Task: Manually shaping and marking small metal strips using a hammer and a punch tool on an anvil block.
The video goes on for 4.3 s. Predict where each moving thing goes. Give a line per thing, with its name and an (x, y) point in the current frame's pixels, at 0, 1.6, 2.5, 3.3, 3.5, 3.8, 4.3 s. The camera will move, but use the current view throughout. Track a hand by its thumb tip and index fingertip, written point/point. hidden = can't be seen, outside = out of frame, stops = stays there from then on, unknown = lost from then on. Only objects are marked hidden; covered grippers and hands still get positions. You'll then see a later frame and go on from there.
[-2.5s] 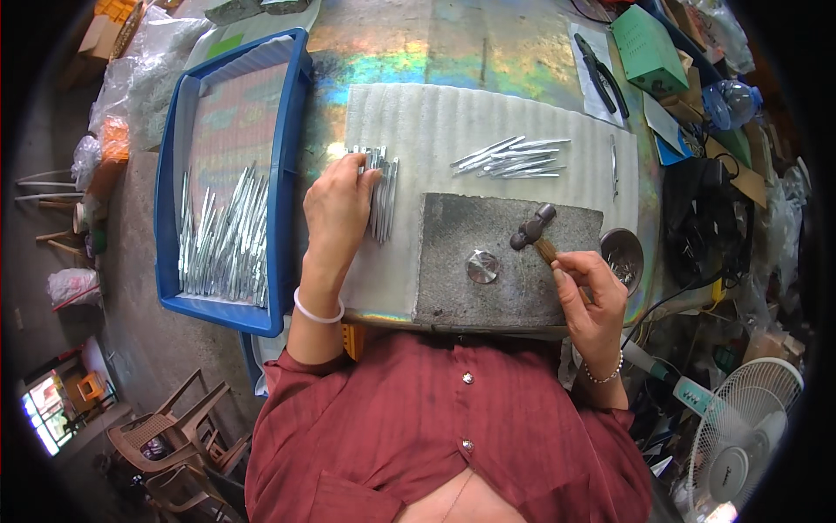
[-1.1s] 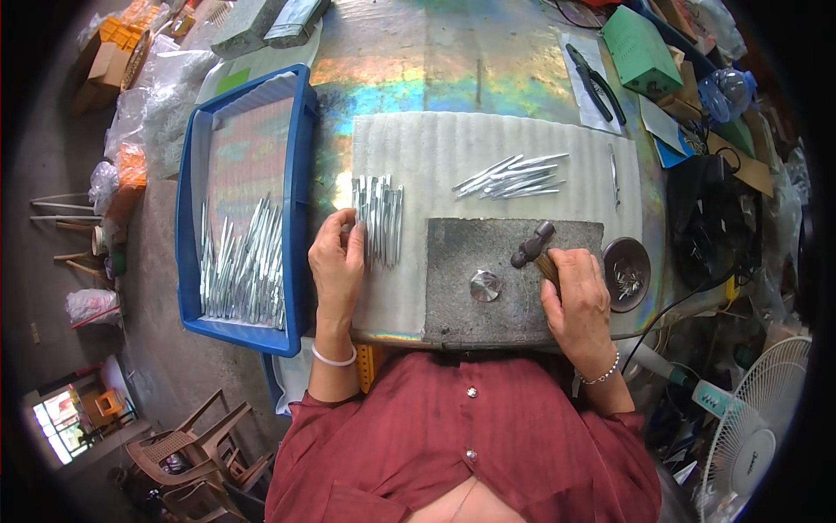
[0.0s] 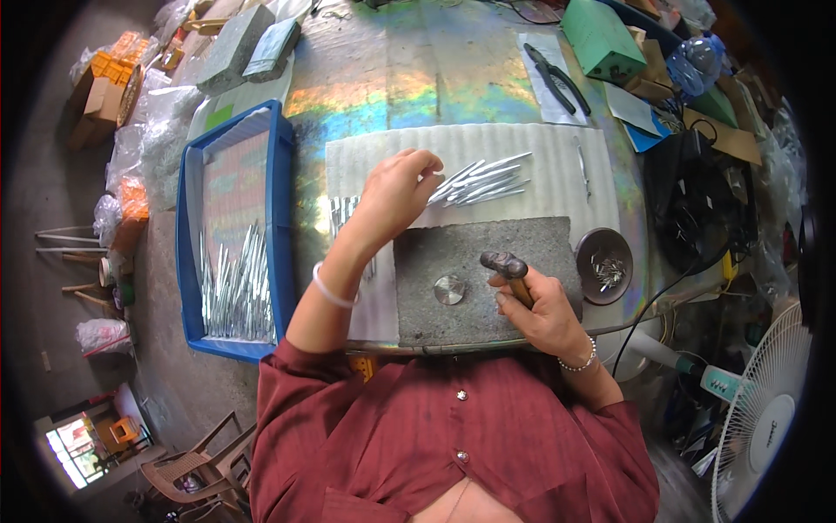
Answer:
ball-peen hammer with wooden handle: (515, 280) (602, 234) (563, 256) (467, 293) (472, 294) (466, 307) (460, 278)
slim silver metal strip: hidden (382, 316) (385, 302) (399, 296) (400, 297) (399, 296) (370, 288)
left hand: (429, 177)/(429, 165) (382, 318)/(377, 314) (413, 315)/(423, 310) (405, 302)/(422, 300) (405, 302)/(422, 299) (406, 297)/(423, 295) (381, 293)/(394, 291)
right hand: (500, 298)/(497, 278) (602, 249)/(609, 246) (537, 292)/(536, 282) (441, 317)/(444, 313) (441, 312)/(449, 306) (437, 312)/(452, 303) (461, 304)/(466, 270)

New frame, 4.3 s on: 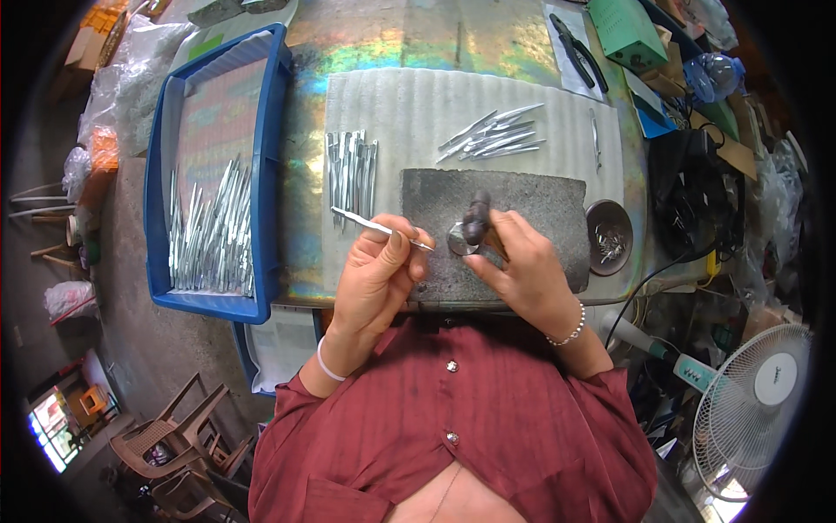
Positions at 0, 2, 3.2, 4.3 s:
ball-peen hammer with wooden handle: (481, 228) (538, 216) (476, 293) (522, 312)
slim silver metal strip: (381, 228) (417, 233) hidden (478, 256)
left hand: (394, 234)/(408, 233) (446, 241)/(453, 240) (468, 267)/(473, 251) (456, 255)/(468, 249)
right hand: (476, 256)/(485, 220) (510, 247)/(507, 215) (488, 294)/(488, 277) (554, 346)/(557, 301)

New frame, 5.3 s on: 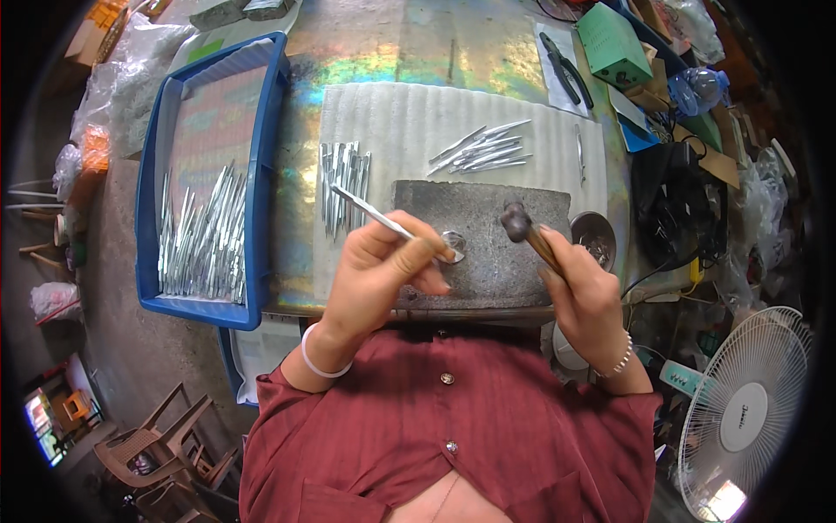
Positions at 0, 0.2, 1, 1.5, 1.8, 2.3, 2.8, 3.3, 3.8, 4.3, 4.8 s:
ball-peen hammer with wooden handle: (534, 239) (516, 226) (512, 237) stops
slim silver metal strip: (387, 221) (382, 214) (375, 244) (478, 244) (466, 261) (458, 283) (465, 288) (478, 289) (490, 284) (397, 261) (484, 287)
thin pointed metal tool: (580, 154) (580, 154) (578, 146) (519, 257) (485, 250) (474, 253) (469, 285) (483, 287) (495, 282) (579, 159) (579, 159)
left hand: (430, 246)/(438, 248) (397, 219)/(417, 228) (396, 249)/(405, 237) (464, 266)/(477, 241) (461, 272)/(461, 257) (466, 284)/(463, 279) (477, 257)/(465, 263) (496, 259)/(480, 266) (511, 259)/(493, 262) (386, 246)/(387, 239) (463, 308)/(454, 296)
right hand: (548, 274)/(549, 228) (534, 262)/(532, 225) (581, 152)/(588, 140) (504, 268)/(502, 253) (478, 261)/(484, 245) (472, 259)/(480, 261) (480, 219)/(489, 240) (498, 225)/(504, 244) (523, 223)/(522, 240) (584, 136)/(588, 134) (494, 277)/(487, 271)

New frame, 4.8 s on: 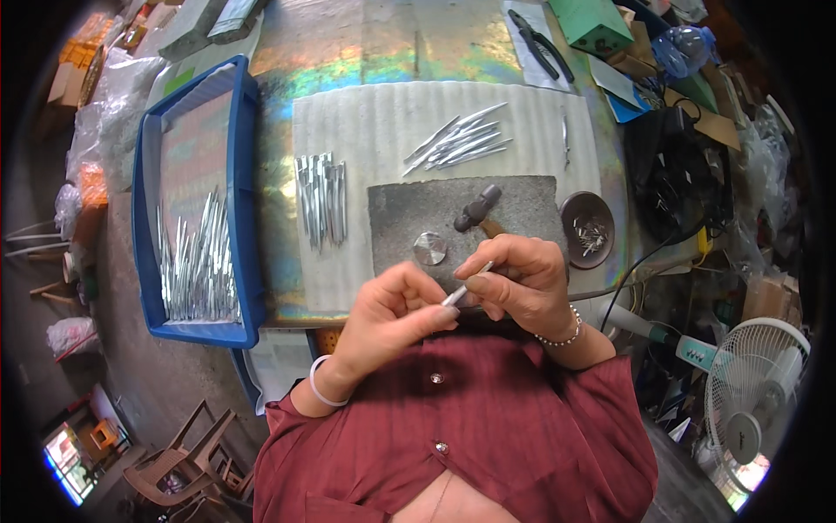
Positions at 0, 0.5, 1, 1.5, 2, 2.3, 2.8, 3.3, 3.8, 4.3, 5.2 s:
ball-peen hammer with wooden handle: (490, 225) (490, 225) (490, 225) (490, 225) (490, 225) (490, 225) (490, 225) (490, 225) (493, 230) (499, 231) (586, 203)
slim silver metal strip: (464, 289) (435, 316) (435, 317) (434, 316) (431, 319) (430, 317) (328, 278) (340, 174) hidden hidden hidden
slim silver metal strip: (431, 137) (431, 137) (431, 137) (431, 137) (431, 137) (431, 137) (431, 137) (431, 137) (431, 137) (422, 130) (376, 249)
left hand: (446, 311)/(436, 300) (440, 320)/(448, 317) (441, 323)/(454, 318) (440, 327)/(451, 320) (444, 341)/(445, 320) (443, 335)/(442, 320) (311, 271)/(327, 263) (348, 186)/(334, 170) (397, 139)/(396, 125) (411, 142)/(405, 141) (346, 252)/(341, 247)
right hand: (471, 280)/(463, 273) (432, 285)/(427, 290) (428, 282)/(429, 294) (424, 289)/(421, 295) (427, 290)/(416, 302) (429, 284)/(417, 298) (427, 301)/(410, 264) (494, 268)/(491, 250) (509, 264)/(508, 222) (510, 266)/(514, 224) (579, 217)/(588, 220)

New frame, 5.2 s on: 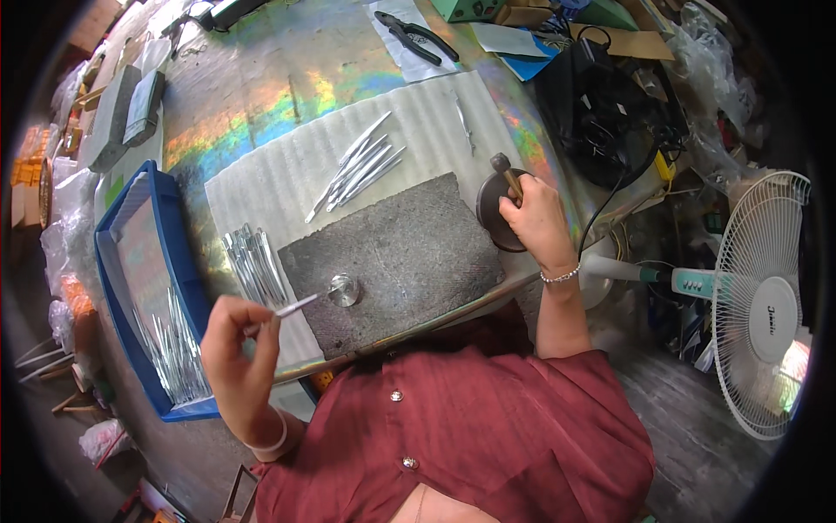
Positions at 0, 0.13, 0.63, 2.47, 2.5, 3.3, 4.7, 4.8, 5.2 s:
ball-peen hammer with wooden handle: (511, 180) (505, 182) (538, 176) (364, 286) (369, 278) (404, 252) (394, 257) (386, 277) (331, 342)
slim silver metal strip: (290, 310) (293, 328) (309, 326) (309, 310) (307, 311) (299, 305) (349, 326) (348, 324) (355, 316)
left hand: (270, 319)/(261, 317) (287, 336)/(282, 332) (326, 321)/(323, 314) (305, 309)/(322, 303) (301, 310)/(317, 303) (332, 300)/(335, 295) (344, 311)/(347, 296) (343, 309)/(347, 295) (360, 313)/(355, 299)
right hand: (508, 198)/(519, 196) (509, 197)/(518, 196) (526, 189)/(526, 190) (359, 313)/(352, 290) (363, 307)/(356, 282) (396, 277)/(387, 255) (388, 291)/(380, 263) (379, 308)/(370, 276) (347, 356)/(337, 340)

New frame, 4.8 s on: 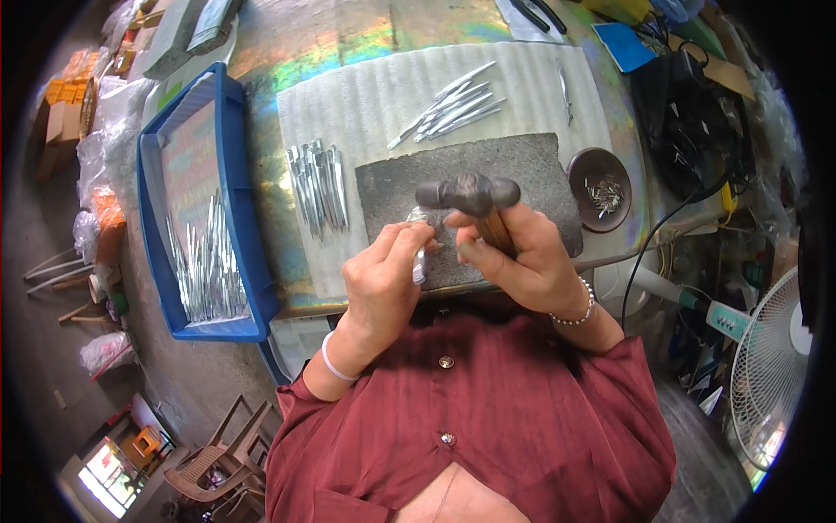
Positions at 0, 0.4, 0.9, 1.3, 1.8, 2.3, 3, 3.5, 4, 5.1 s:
ball-peen hammer with wooden handle: (483, 216) (418, 269) (494, 210) (499, 275) (506, 304) (483, 279) (511, 200) (488, 186) stops
slim silver metal strip: (419, 261) (429, 254) (440, 245) (446, 244) (445, 243) (440, 238) (320, 221) (342, 213) (323, 246) (425, 245)
thin pointed metal tool: (566, 95) (566, 95) (566, 95) (566, 95) (566, 95) (566, 95) (566, 95) (566, 95) (567, 75) (443, 231)
left hand: (415, 245)/(427, 229) (433, 253)/(434, 235) (423, 243)/(432, 230) (424, 241)/(431, 231) (425, 242)/(431, 233) (428, 244)/(434, 237) (352, 228)/(369, 226) (366, 225)/(367, 198) (323, 240)/(350, 233) (431, 261)/(430, 242)
right hand: (465, 248)/(464, 211) (427, 292)/(424, 269) (488, 284)/(469, 205) (528, 294)/(508, 247) (528, 327)/(498, 271) (555, 351)/(547, 321) (546, 235)/(525, 177) (546, 167)/(538, 134) (572, 81)/(575, 68) (430, 250)/(430, 226)

